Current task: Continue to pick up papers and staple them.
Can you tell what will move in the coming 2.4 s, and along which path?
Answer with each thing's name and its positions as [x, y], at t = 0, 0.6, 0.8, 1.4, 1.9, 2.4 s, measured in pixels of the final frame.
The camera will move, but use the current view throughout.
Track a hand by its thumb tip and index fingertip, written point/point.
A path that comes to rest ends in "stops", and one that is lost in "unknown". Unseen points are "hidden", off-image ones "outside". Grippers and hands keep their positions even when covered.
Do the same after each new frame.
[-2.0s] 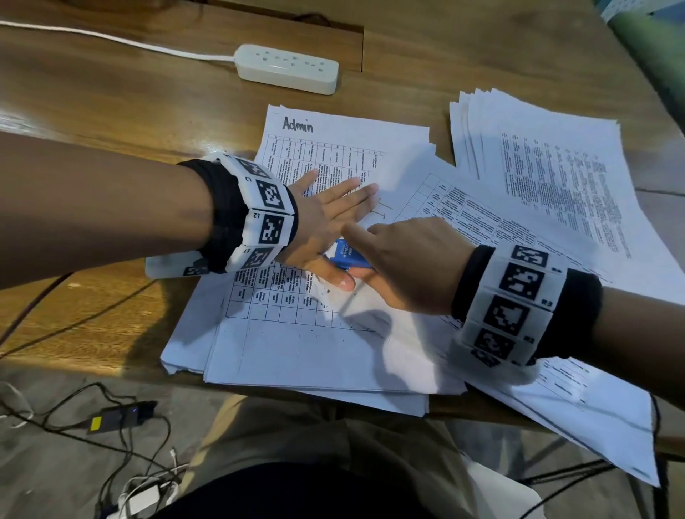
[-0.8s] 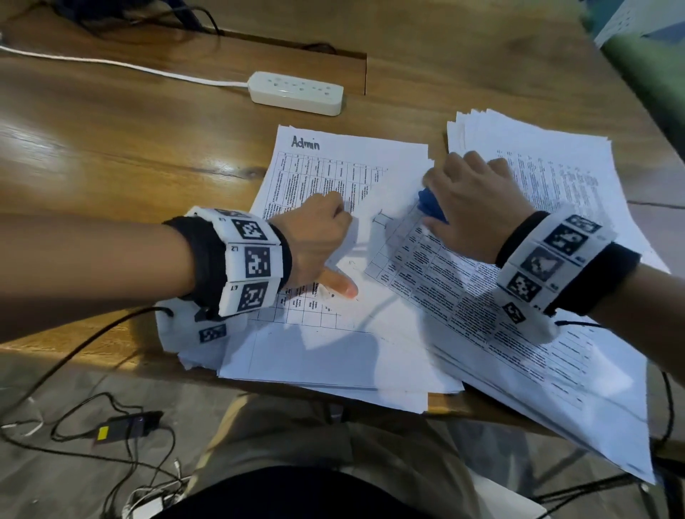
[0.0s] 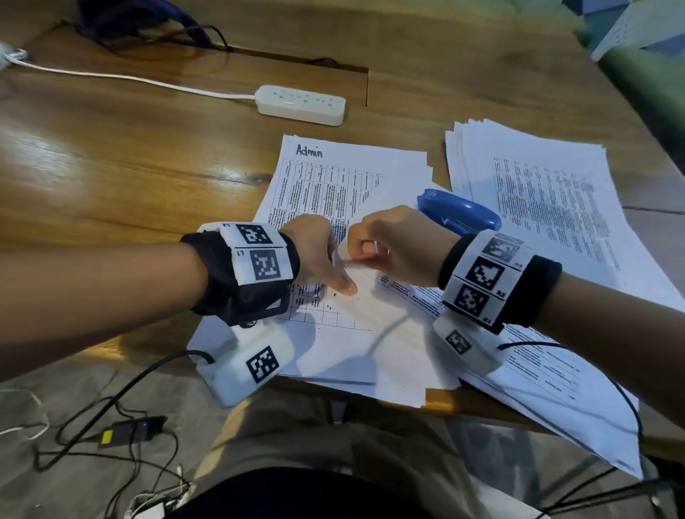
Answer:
right hand: [347, 259]/[357, 259] [348, 259]/[352, 257] [348, 258]/[352, 256] [368, 252]/[365, 261] [354, 259]/[357, 262] [371, 230]/[385, 242]

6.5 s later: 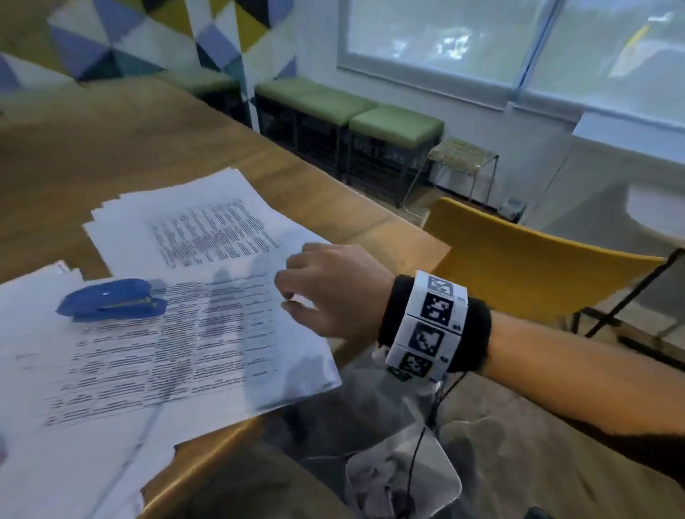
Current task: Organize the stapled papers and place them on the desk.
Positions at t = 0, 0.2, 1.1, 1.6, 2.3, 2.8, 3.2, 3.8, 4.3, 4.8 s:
blue stapler: [112, 300] [112, 300] [109, 227] [38, 247] [38, 247] [38, 247] [38, 247] [122, 238] [152, 235] [16, 92]
paper packet marked IT: hidden hidden [169, 354] [89, 338] outside outside outside outside outside outside

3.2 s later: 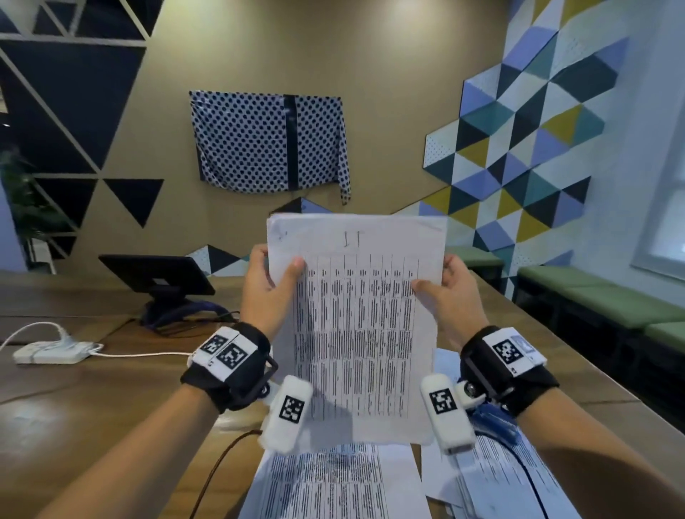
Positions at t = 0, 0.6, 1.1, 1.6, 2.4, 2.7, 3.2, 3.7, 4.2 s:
blue stapler: [496, 424] [480, 409] [473, 402] [468, 309] [327, 213] [324, 206] [340, 209] [475, 268] [475, 483]
paper packet marked IT: [356, 330] [351, 334] [365, 340] [364, 340] [361, 339] [368, 341] [375, 346] [359, 340] [373, 342]
left hand: [297, 260]/[285, 251] [304, 297]/[301, 278] [314, 298]/[311, 274] [315, 301]/[314, 281] [332, 309]/[341, 304] [340, 309]/[351, 308] [343, 307]/[356, 308] [316, 299]/[321, 283] [324, 288]/[328, 274]
right hand: [412, 284]/[420, 262] [397, 335]/[402, 305] [463, 404]/[487, 415] [456, 318]/[467, 319] [309, 202]/[327, 203] [320, 177]/[325, 195] [329, 185]/[334, 193] [454, 264]/[474, 253] [465, 510]/[470, 464]

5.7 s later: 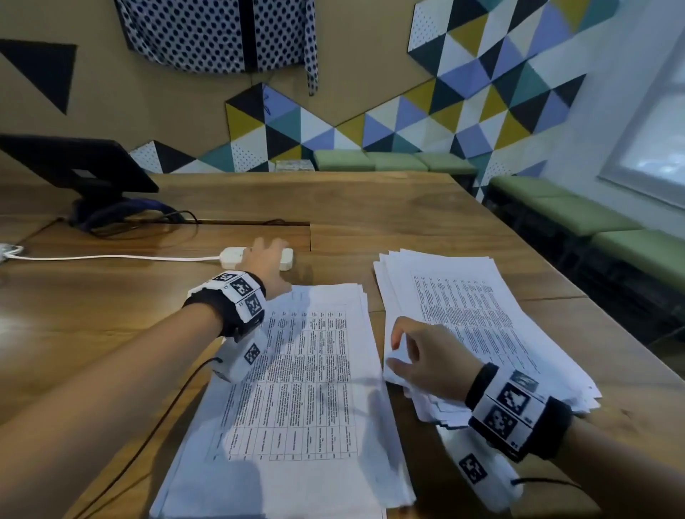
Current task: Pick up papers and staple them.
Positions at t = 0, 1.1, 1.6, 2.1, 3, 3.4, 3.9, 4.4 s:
blue stapler: hidden [456, 353] [498, 318] [451, 321] [350, 340] [347, 342] [345, 347] [342, 341]
packet of printed table sheets: [476, 321] [487, 310] [496, 307] [476, 377] [396, 393] [396, 371] [392, 371] [384, 369]
left hand: [287, 288]/[286, 247] [416, 290]/[411, 290] [439, 272]/[439, 253] [389, 332]/[370, 292] [312, 372]/[320, 325] [317, 386]/[334, 323] [321, 385]/[339, 316] [322, 386]/[341, 315]
right hand: [384, 357]/[393, 347] [450, 346]/[441, 338] [500, 297]/[482, 312] [442, 289]/[452, 325] [346, 353]/[345, 345] [342, 354]/[333, 339] [339, 354]/[345, 351] [340, 352]/[326, 342]

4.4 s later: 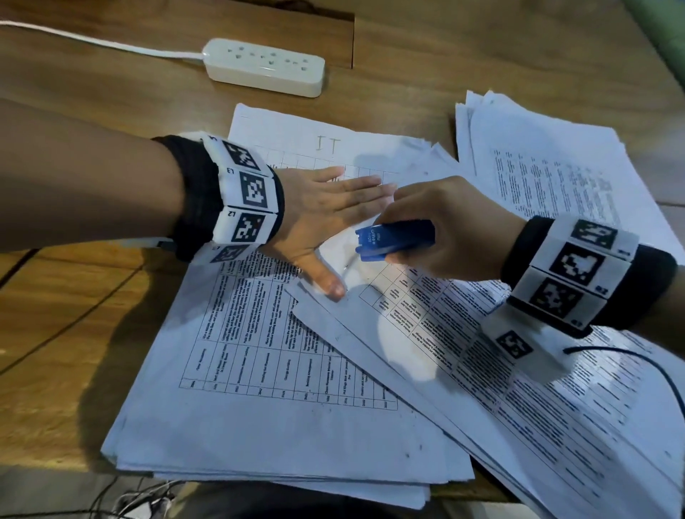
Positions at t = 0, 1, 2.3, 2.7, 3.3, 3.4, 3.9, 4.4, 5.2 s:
blue stapler: [394, 239] [385, 240] [388, 254] [394, 266] [418, 263] [422, 259] [390, 277] [374, 281] [362, 271]
packet of printed table sheets: [492, 332] hidden [486, 342] [486, 344] [491, 346] [492, 348] [490, 341] [490, 339] [490, 347]
right hand: [387, 254]/[368, 236] [377, 258]/[381, 240] [369, 255]/[392, 251] [369, 249]/[397, 253] [380, 250]/[397, 256] [394, 264]/[413, 261] [378, 287]/[401, 284] [366, 291]/[389, 275] [357, 286]/[364, 253]

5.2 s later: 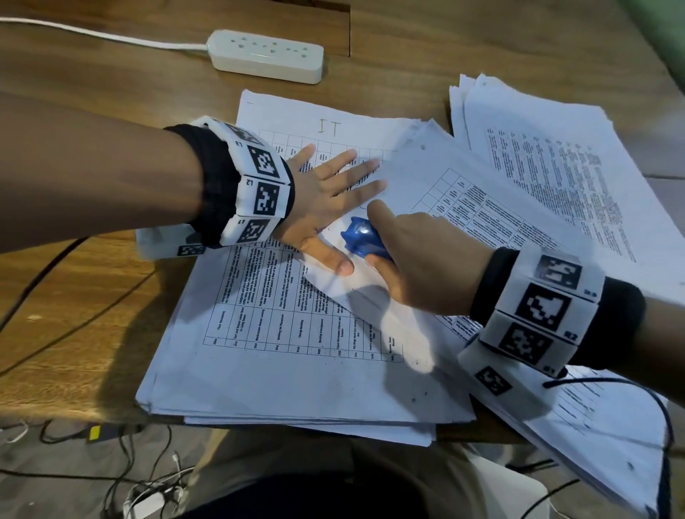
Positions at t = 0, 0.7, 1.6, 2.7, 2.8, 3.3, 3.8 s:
blue stapler: [366, 240] [374, 240] [367, 236] [383, 235] [396, 217] [454, 171] [476, 161]
packet of printed table sheets: [487, 302] [482, 306] [485, 308] [488, 307] [490, 305] [501, 301] [511, 302]
left hand: [370, 264]/[385, 171] [370, 261]/[388, 169] [373, 259]/[385, 170] [373, 265]/[384, 169] [375, 268]/[381, 171] [357, 270]/[339, 189] [355, 270]/[335, 226]
right hand: [362, 253]/[368, 223] [361, 243]/[383, 238] [360, 244]/[368, 233] [378, 239]/[379, 213] [390, 223]/[389, 199] [447, 183]/[458, 166] [472, 170]/[495, 141]

